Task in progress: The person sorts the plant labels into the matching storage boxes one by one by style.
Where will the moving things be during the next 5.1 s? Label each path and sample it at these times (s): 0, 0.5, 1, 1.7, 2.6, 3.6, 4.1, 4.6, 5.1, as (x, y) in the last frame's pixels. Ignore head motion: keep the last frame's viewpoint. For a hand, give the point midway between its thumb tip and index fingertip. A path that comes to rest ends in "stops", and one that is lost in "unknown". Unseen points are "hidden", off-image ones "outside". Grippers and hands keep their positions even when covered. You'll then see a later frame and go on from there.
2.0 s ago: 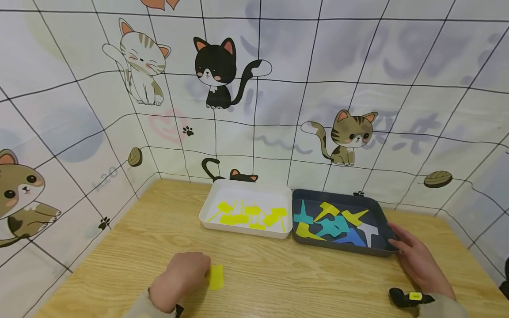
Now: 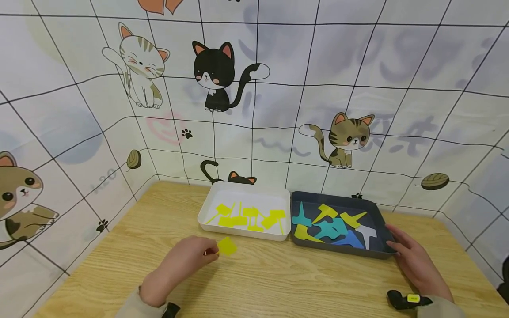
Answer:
yellow T-shaped plant label: (227, 246) (237, 224) (242, 200) (250, 190) (246, 205) (238, 198) (239, 195) (237, 195) (247, 200)
left hand: (220, 258) (232, 238) (240, 212) (244, 201) (243, 208) (244, 213) (245, 214) (245, 217) (246, 219)

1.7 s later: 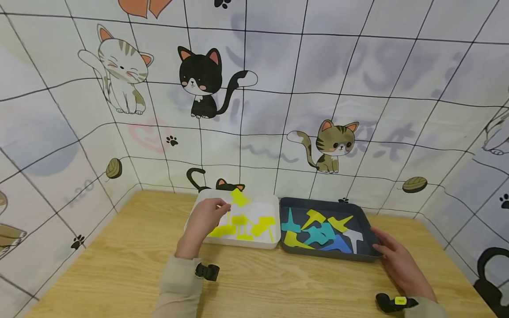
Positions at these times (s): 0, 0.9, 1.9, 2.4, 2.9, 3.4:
yellow T-shaped plant label: (239, 198) (235, 213) (227, 205) (227, 202) (225, 203) (236, 208)
left hand: (234, 209) (232, 216) (233, 221) (234, 222) (234, 225) (235, 227)

